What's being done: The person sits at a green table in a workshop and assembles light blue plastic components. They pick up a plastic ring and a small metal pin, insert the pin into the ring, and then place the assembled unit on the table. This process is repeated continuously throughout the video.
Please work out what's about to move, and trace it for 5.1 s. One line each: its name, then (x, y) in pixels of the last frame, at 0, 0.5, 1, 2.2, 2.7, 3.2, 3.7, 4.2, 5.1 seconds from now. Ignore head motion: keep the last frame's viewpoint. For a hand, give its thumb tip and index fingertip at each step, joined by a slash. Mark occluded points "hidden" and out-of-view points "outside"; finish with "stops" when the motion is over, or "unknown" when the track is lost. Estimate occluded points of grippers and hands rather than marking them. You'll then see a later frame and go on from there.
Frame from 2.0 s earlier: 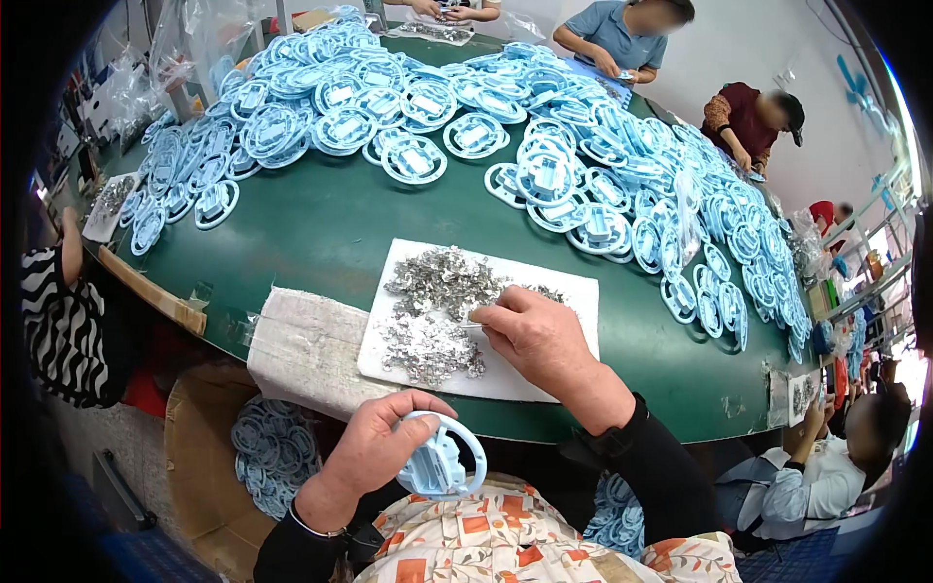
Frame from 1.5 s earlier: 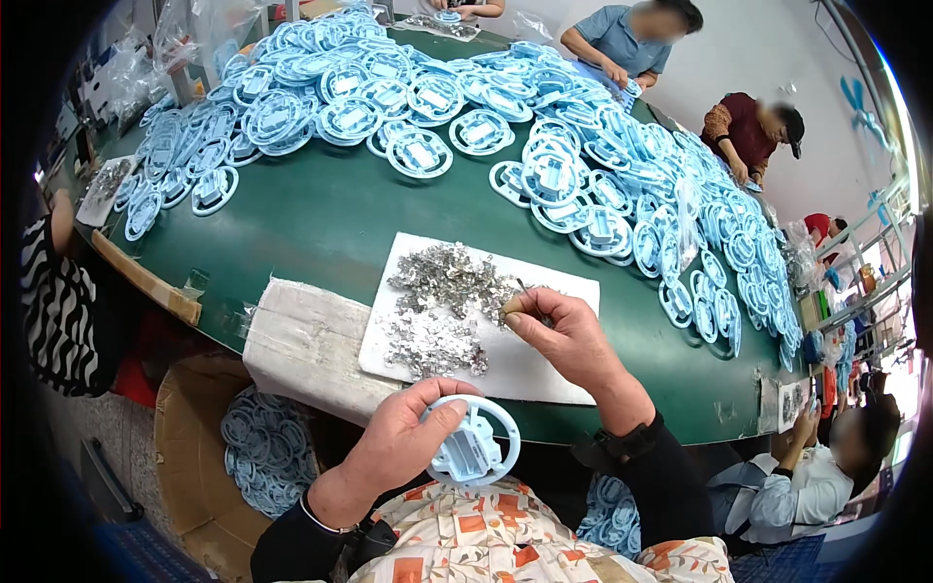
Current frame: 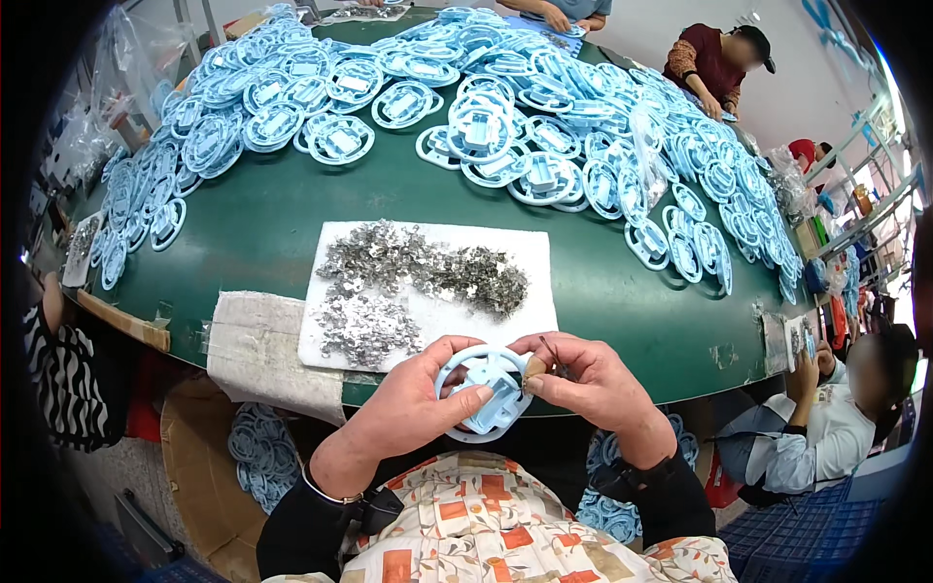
light blue plastic ring: (484, 394) (485, 382) (486, 382) (488, 380) (489, 378) (511, 413) (451, 380) (467, 386) (487, 440)
thin metal tool: (548, 350) (516, 346) (508, 345) hidden hidden (539, 358) (485, 400) (490, 417) (539, 382)
left hand: (489, 397)/(486, 352) (490, 379)/(480, 345) (489, 377)/(479, 347) (486, 373)/(477, 342) (485, 374)/(480, 337) (494, 392)/(512, 349) (451, 357)/(492, 342) (469, 368)/(504, 346) (481, 417)/(492, 402)
right hand: (528, 383)/(522, 375) (523, 367)/(531, 360) (527, 364)/(525, 350) (547, 390)/(523, 356) (545, 372)/(541, 343) (544, 379)/(521, 374) (491, 415)/(477, 369) (494, 417)/(489, 376) (523, 407)/(512, 397)

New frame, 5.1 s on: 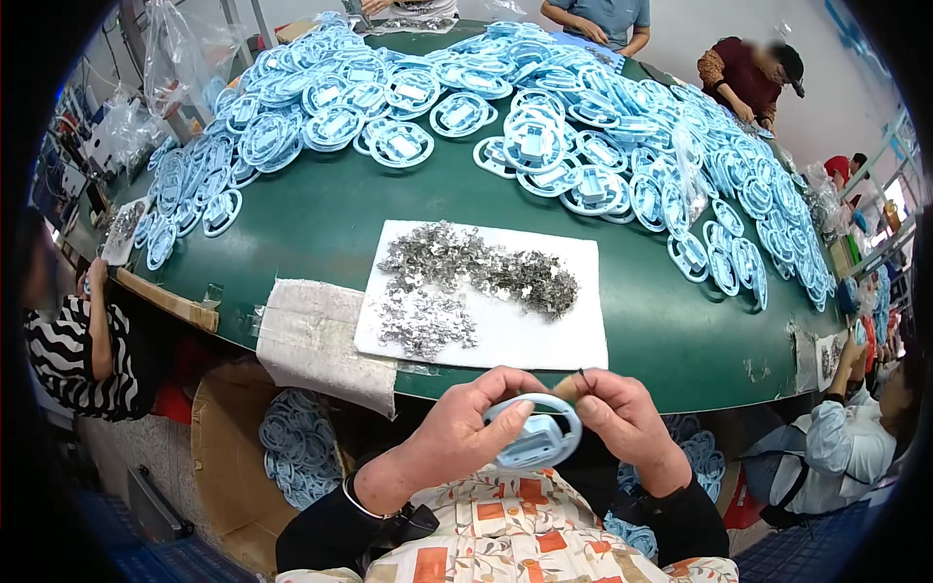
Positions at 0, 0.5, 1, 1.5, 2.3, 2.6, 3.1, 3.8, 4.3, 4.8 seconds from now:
light blue plastic ring: (532, 433) (472, 441) (485, 419) (509, 407) (498, 393) (501, 379) (509, 372) (512, 427) (512, 426) (512, 412)
thin metal tool: (585, 379) (474, 293) hidden hidden hidden (545, 344) (575, 344) (537, 323) (531, 329) (531, 370)
small metal spring clip: hidden hidden (490, 324) (545, 356) (538, 350) (537, 351) (534, 352) (531, 354) (531, 354) hidden
small metal spring clip: hidden hidden hidden hidden hidden hidden hidden hidden (517, 317) (520, 347)
left hand: (529, 409)/(538, 397) (476, 404)/(489, 406) (474, 349)/(499, 365) (535, 361)/(527, 365) (506, 332)/(519, 349) (495, 319)/(514, 332) (494, 318)/(513, 322) (512, 397)/(520, 397) (511, 394)/(522, 396) (517, 353)/(521, 360)
right hand: (569, 402)/(558, 392) (491, 306)/(482, 292) (509, 329)/(504, 317) (553, 343)/(551, 345) (554, 345)/(554, 347) (547, 350)/(548, 346) (556, 366)/(547, 374) (540, 330)/(544, 316) (536, 325)/(535, 312) (535, 350)/(535, 340)

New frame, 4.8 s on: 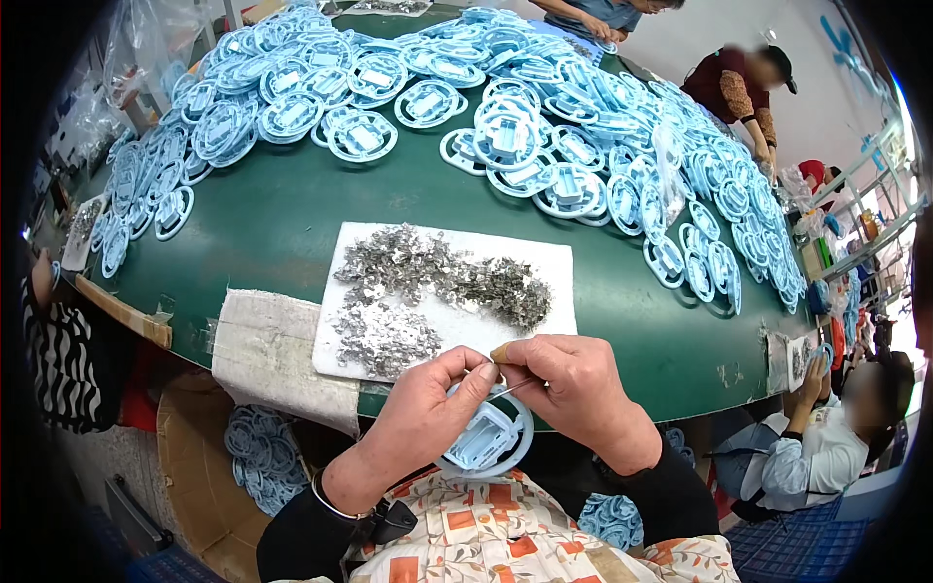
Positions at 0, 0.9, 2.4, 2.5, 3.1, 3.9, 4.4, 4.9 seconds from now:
light blue plastic ring: (485, 433) (489, 421) (512, 419) (513, 424) (461, 409) (439, 470) (454, 464) (485, 449)
thin metal tool: (506, 391) hidden (565, 368) (569, 366) (510, 370) (434, 371) (499, 387) (536, 355)
small metal spring clip: (493, 363) (525, 372) hidden hidden hidden hidden hidden hidden
small metal contact plate: hidden hidden hidden hidden hidden hidden (463, 394) (496, 383)
left hand: (490, 371)/(494, 376) (501, 379)/(503, 370) (502, 407)/(518, 360) (502, 412)/(519, 361) (457, 374)/(502, 372) (424, 455)/(443, 428) (453, 395)/(473, 410) (479, 389)/(496, 395)
right hand: (510, 369)/(510, 359) (539, 382)/(540, 372) (532, 384)/(527, 397) (535, 385)/(527, 399) (494, 386)/(514, 366) (452, 373)/(452, 359) (479, 396)/(475, 384) (508, 380)/(506, 386)

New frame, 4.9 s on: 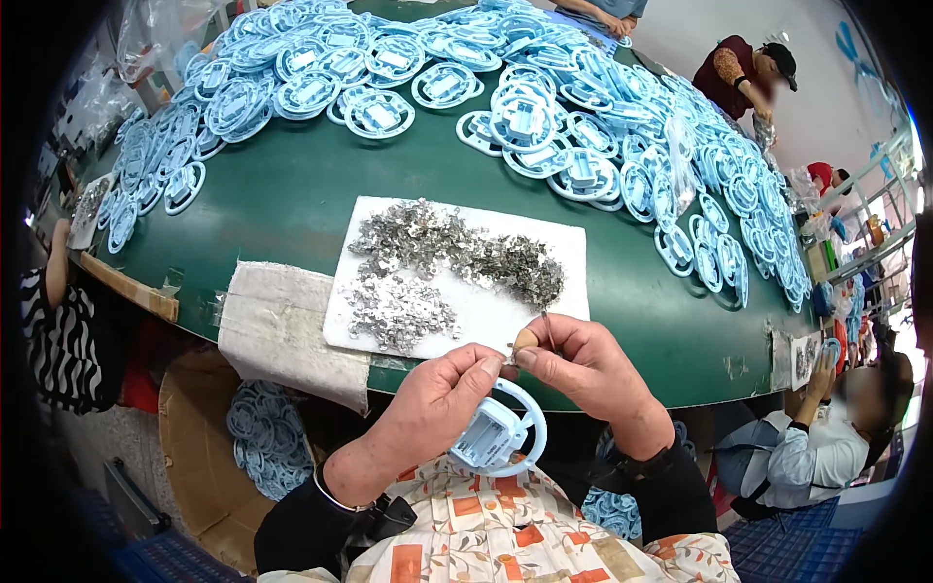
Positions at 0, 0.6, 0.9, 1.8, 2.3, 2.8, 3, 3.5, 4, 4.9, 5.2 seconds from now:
light blue plastic ring: (496, 427) (491, 401) (491, 400) (488, 396) (488, 397) (487, 396) (486, 397) (488, 396) (487, 397) (467, 379) (479, 395)
thin metal tool: (550, 331) (529, 397) (528, 398) (519, 393) hidden hidden hidden hidden hidden (556, 344) (532, 341)
small metal contact plate: (509, 359) (504, 377) (503, 375) hidden hidden hidden hidden hidden hidden hidden hidden
left hand: (491, 364)/(508, 372) (481, 362)/(497, 352) (482, 360)/(496, 350) (473, 358)/(487, 351) (472, 358)/(485, 349) (474, 359)/(485, 352) (475, 360)/(483, 352) (472, 359)/(482, 348) (470, 359)/(480, 351) (482, 376)/(508, 348) (482, 387)/(519, 371)
right hand: (521, 356)/(519, 362) (512, 388)/(522, 379) (512, 388)/(521, 377) (519, 393)/(506, 363) (537, 396)/(517, 371) (544, 400)/(517, 370) (542, 401)/(515, 370) (545, 404)/(522, 374) (536, 400)/(510, 374) (538, 373)/(531, 364) (510, 379)/(525, 376)

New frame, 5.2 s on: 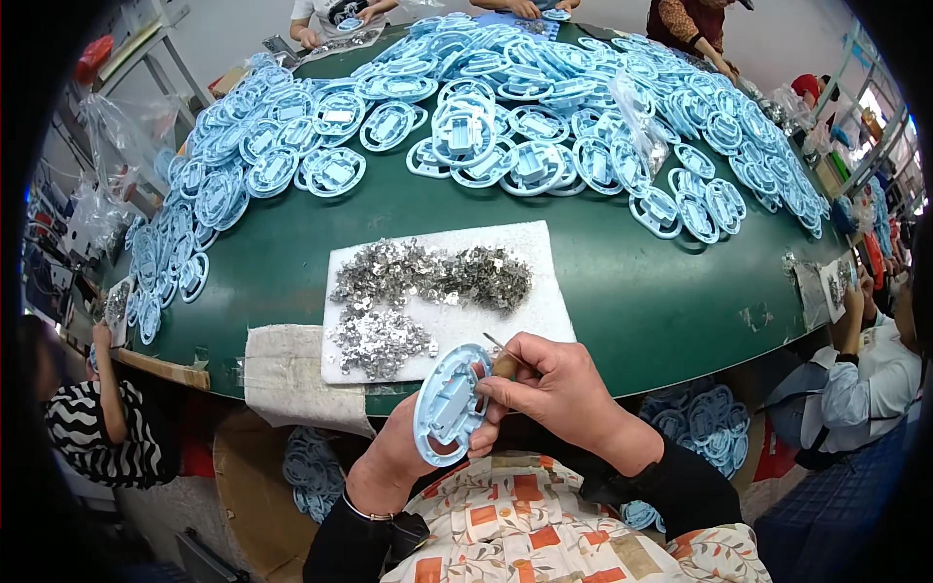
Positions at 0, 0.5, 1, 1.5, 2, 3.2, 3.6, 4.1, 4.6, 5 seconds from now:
light blue plastic ring: (453, 405) (286, 486) hidden hidden hidden hidden hidden hidden hidden hidden
light blue plastic ring: (462, 136) (462, 136) (462, 136) (495, 257) (478, 351) (482, 399) stops
thin metal tool: (499, 345) (528, 266) (540, 234) (552, 199) (559, 297) hidden (526, 366) (501, 379) hidden hidden
left hand: (453, 397)/(490, 376) (275, 468)/(288, 452) (246, 450)/(247, 442) (380, 335)/(384, 300) (426, 331)/(449, 316) (480, 361)/(488, 353) (463, 352)/(479, 343) (466, 354)/(479, 344) (479, 363)/(483, 348) (470, 358)/(481, 348)
right hand: (482, 386)/(501, 380) (544, 290)/(541, 282) (504, 173)/(503, 172) (535, 231)/(534, 239) (537, 324)/(526, 321) (512, 359)/(512, 354) (513, 374)/(512, 363) (515, 376)/(515, 368) (518, 364)/(517, 344) (530, 388)/(511, 368)

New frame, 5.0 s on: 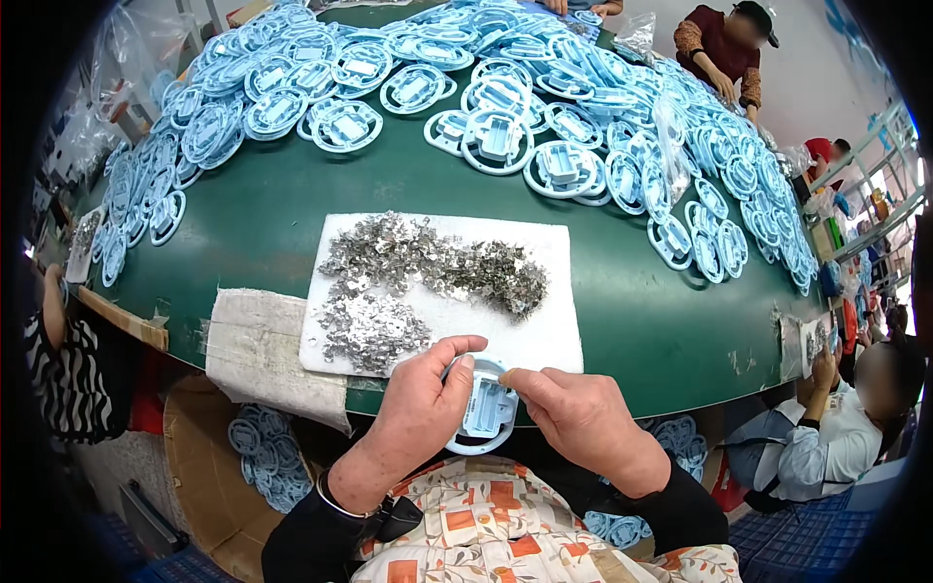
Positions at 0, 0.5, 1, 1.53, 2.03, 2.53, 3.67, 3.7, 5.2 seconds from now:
light blue plastic ring: (478, 407) (481, 404) (483, 406) (487, 392) (489, 393) (485, 392) (479, 390) (478, 388) (442, 437)
thin metal tool: hidden hidden hidden hidden hidden hidden (508, 431) (509, 429) (470, 300)
left hand: (468, 363)/(478, 352) (468, 360)/(479, 349) (462, 359)/(483, 343) (481, 372)/(478, 338) (478, 373)/(477, 341) (473, 374)/(475, 344) (463, 361)/(499, 346) (458, 361)/(493, 344) (464, 408)/(475, 409)
right hand: (528, 403)/(513, 380) (535, 404)/(516, 388) (521, 382)/(514, 376) (544, 375)/(541, 350) (550, 395)/(520, 366) (535, 391)/(527, 361) (511, 433)/(502, 393) (512, 436)/(505, 395) (471, 315)/(477, 304)

